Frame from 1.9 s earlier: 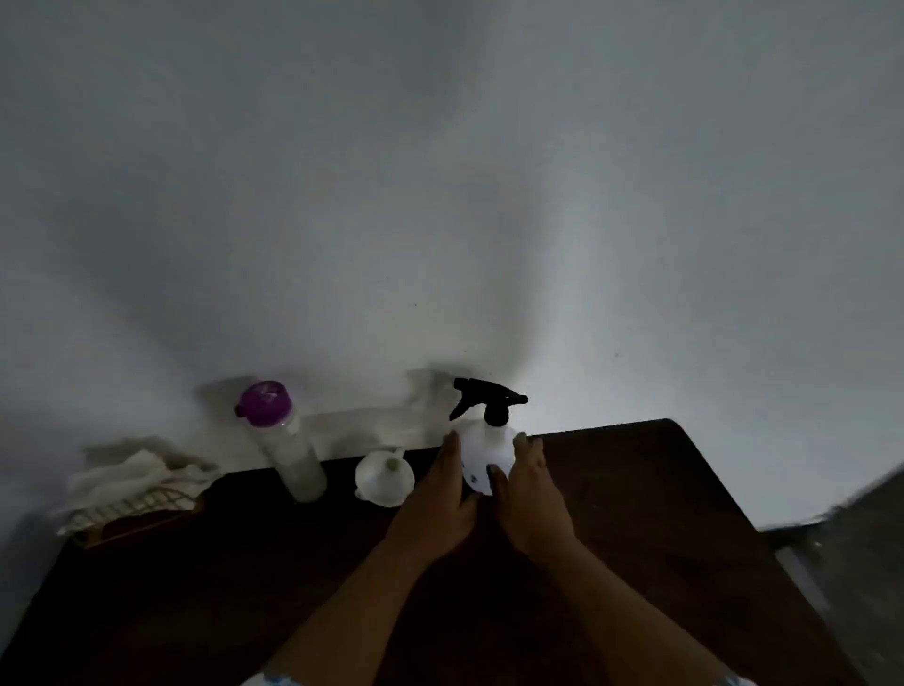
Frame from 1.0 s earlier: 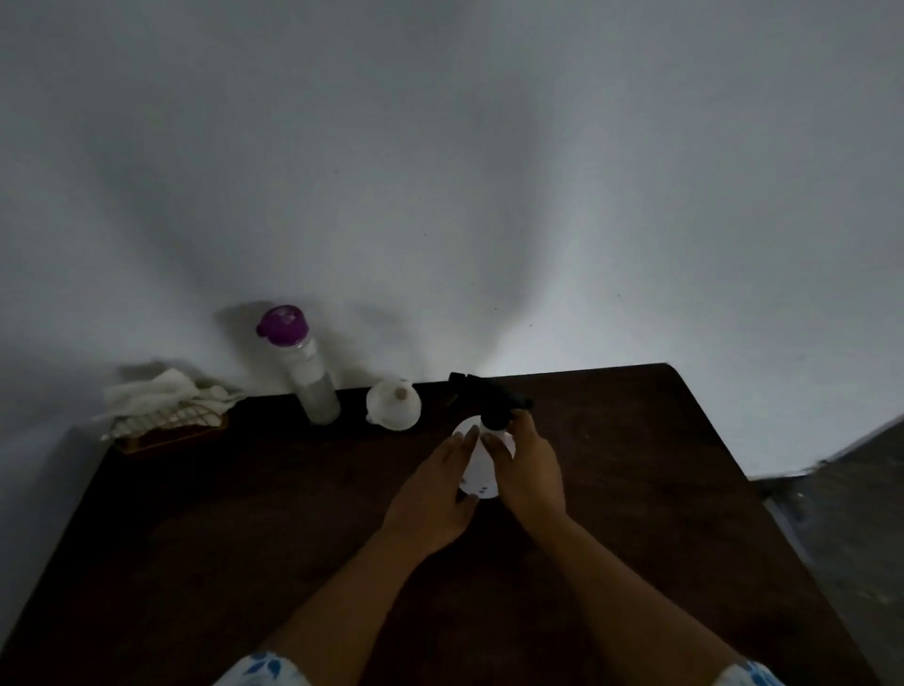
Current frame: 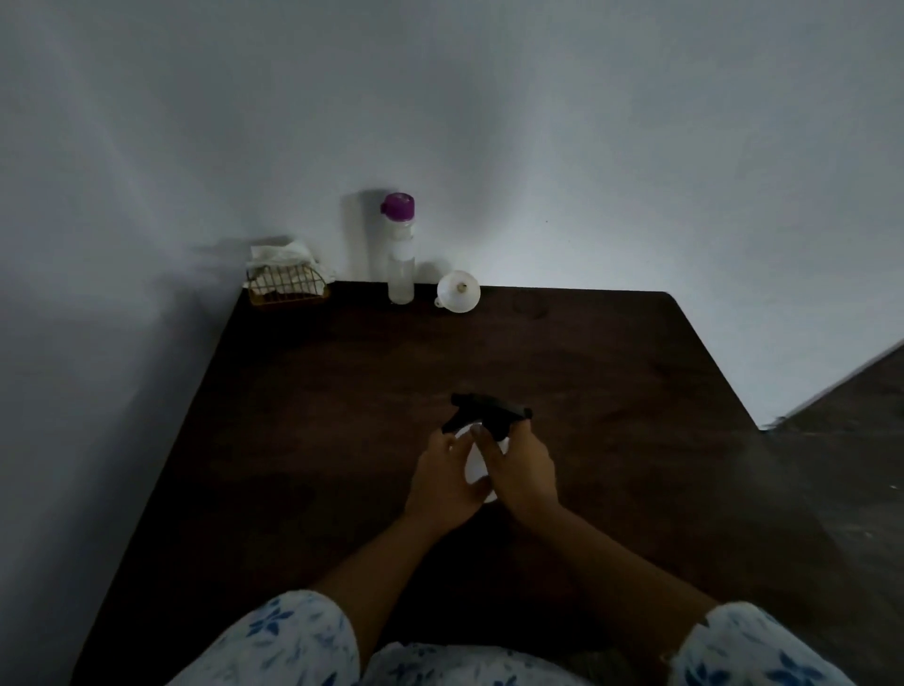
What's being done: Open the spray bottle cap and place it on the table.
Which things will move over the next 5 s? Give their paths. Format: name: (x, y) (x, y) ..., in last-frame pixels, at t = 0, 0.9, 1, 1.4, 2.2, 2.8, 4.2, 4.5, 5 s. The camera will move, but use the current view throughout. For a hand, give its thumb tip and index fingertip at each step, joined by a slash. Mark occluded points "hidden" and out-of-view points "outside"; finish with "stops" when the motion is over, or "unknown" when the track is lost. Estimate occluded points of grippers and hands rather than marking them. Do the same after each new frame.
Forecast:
black spray trigger head with tube: (486, 412) (488, 415) (491, 416) (488, 413) (488, 411) (509, 402) (631, 314) (657, 314) (701, 303)
right hand: (478, 426)/(497, 413) (473, 437)/(507, 406) (475, 438)/(498, 409) (489, 438)/(487, 404) (491, 441)/(517, 383) (505, 417)/(501, 387) (609, 339)/(597, 303) (632, 337)/(616, 309) (680, 324)/(672, 306)

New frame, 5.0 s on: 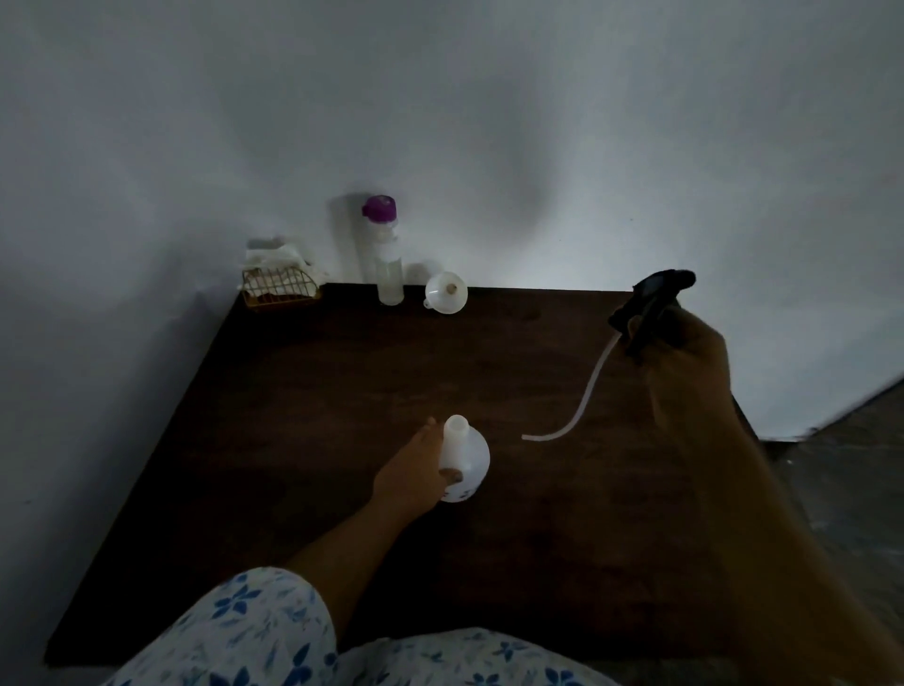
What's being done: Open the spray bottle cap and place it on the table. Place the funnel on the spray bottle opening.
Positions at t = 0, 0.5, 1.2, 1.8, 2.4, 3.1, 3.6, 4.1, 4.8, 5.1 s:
black spray trigger head with tube: (651, 301) (581, 364) (530, 405) (528, 404) (519, 409) stops
white plastic funnel: (446, 293) (446, 293) (446, 293) (446, 293) (446, 293) (446, 293) (447, 292) (460, 306) (472, 350) (471, 365)
left hand: (460, 470)/(437, 415) (461, 468)/(436, 415) (461, 471)/(436, 415) (471, 471)/(440, 414) (411, 423)/(388, 371) (441, 318)/(420, 282) (446, 314)/(426, 277) (442, 322)/(439, 279) (442, 365)/(439, 306) (440, 374)/(439, 329)
right hand: (632, 323)/(626, 304) (581, 378)/(584, 390) (538, 408)/(548, 414) (536, 394)/(554, 407) (493, 386)/(515, 371) (449, 318)/(478, 293) (445, 314)/(467, 276) (476, 324)/(486, 286) (496, 369)/(502, 326) (497, 377)/(494, 343)

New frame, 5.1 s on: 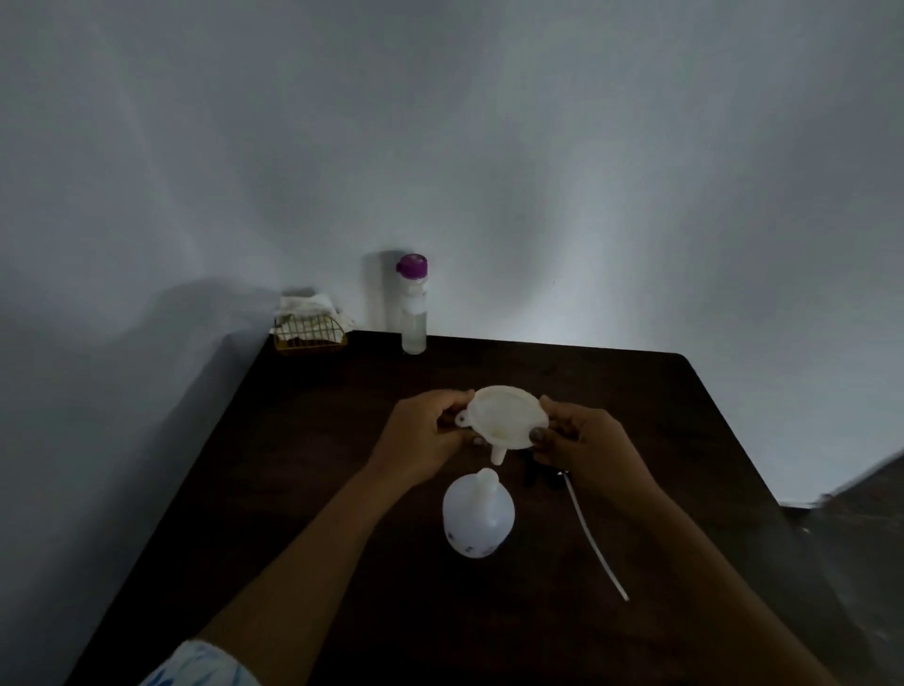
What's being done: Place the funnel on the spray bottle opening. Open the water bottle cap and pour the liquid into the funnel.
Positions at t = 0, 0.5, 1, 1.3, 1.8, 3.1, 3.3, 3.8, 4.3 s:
white plastic funnel: (504, 419) (497, 431) (502, 438) (494, 454) (485, 445) stops
clear water bottle: (412, 315) (412, 315) (412, 315) (412, 315) (412, 315) (412, 315) (417, 312) (415, 280) (441, 285)
purple bottle cap: (412, 266) (412, 266) (412, 266) (412, 266) (412, 266) (412, 266) (415, 265) (416, 224) (439, 142)
left hand: (476, 427)/(475, 383) (475, 453)/(468, 403) (478, 462)/(474, 413) (474, 479)/(466, 427) (462, 494)/(444, 410) (422, 314)/(390, 260) (427, 307)/(400, 261) (438, 273)/(400, 219) (484, 260)/(426, 186)
right hand: (531, 432)/(527, 399) (523, 446)/(514, 413) (525, 453)/(513, 421) (517, 467)/(505, 434) (511, 452)/(519, 399) (413, 305)/(444, 259) (414, 302)/(433, 262) (409, 255)/(431, 203) (396, 142)/(451, 145)

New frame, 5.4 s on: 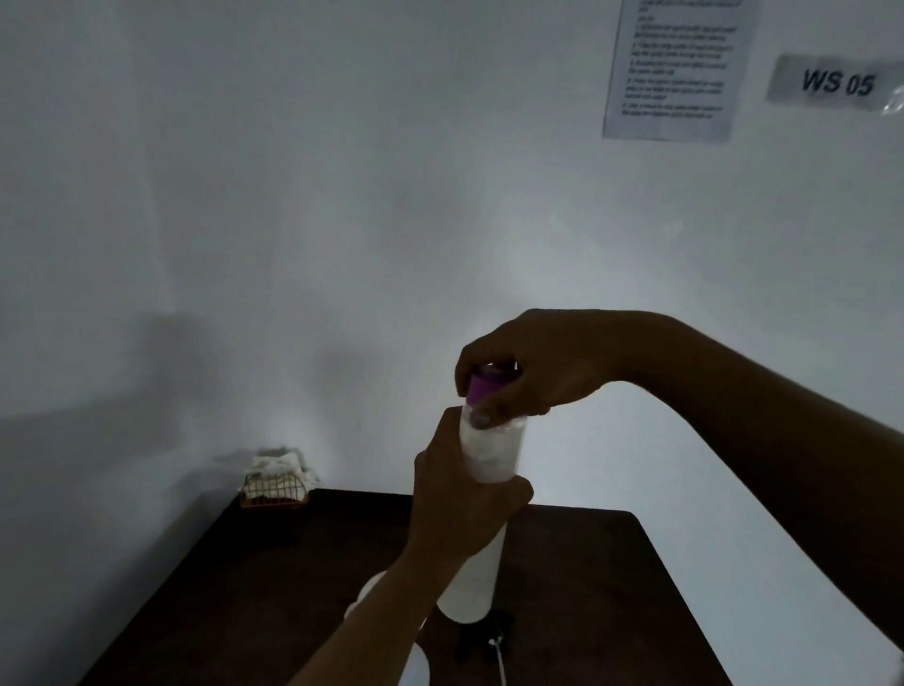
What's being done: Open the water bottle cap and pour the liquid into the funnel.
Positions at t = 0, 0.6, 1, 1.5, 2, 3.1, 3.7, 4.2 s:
clear water bottle: (482, 502) (473, 513) (466, 516) (462, 518) (463, 517) (467, 522) (463, 519) (490, 554)
purple bottle cap: (490, 383) (476, 400) (467, 399) (461, 405) (462, 403) (460, 400) (487, 376) (553, 504)
left hand: (530, 482)/(497, 415) (514, 486)/(476, 425) (511, 486)/(467, 425) (506, 483)/(461, 427) (505, 484)/(460, 421) (511, 491)/(472, 434) (512, 495)/(470, 437) (542, 561)/(503, 490)
right hand: (463, 417)/(457, 396) (447, 427)/(447, 397) (436, 423)/(440, 392) (453, 436)/(426, 401) (419, 425)/(425, 382) (436, 436)/(413, 389) (492, 426)/(461, 374) (532, 522)/(539, 477)

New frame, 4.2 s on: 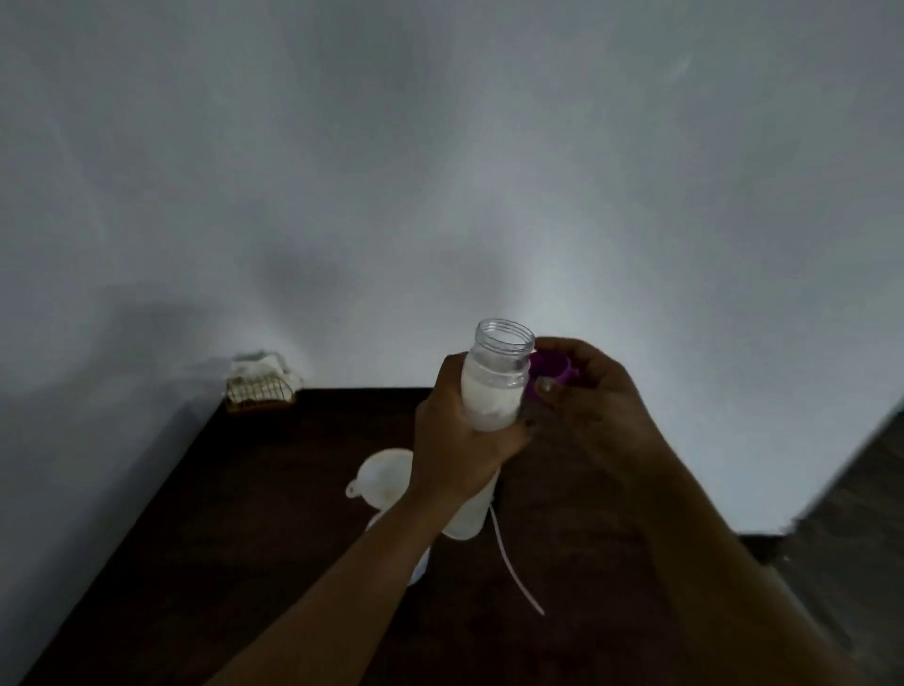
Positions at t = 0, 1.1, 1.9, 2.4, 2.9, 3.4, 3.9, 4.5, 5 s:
white plastic funnel: (384, 478) (384, 478) (400, 480) (413, 484) stops
clear water bottle: (484, 427) (497, 528) (480, 493) (465, 492) (480, 478) (485, 461) (485, 454) (487, 446) (490, 441)
purple bottle cap: (549, 372) (533, 561) stops
left hand: (540, 425)/(498, 361) (540, 550)/(505, 482) (414, 471)/(367, 414) (416, 503)/(374, 422) (426, 507)/(372, 432) (425, 498)/(364, 443) (419, 500)/(378, 448) stops
right hand: (527, 391)/(533, 348) (504, 569)/(526, 502) (459, 524)/(478, 450) (448, 525)/(460, 459) (453, 503)/(460, 438) (459, 495)/(452, 430) (463, 492)/(448, 432) (467, 489)/(448, 430) (471, 485)/(450, 428)

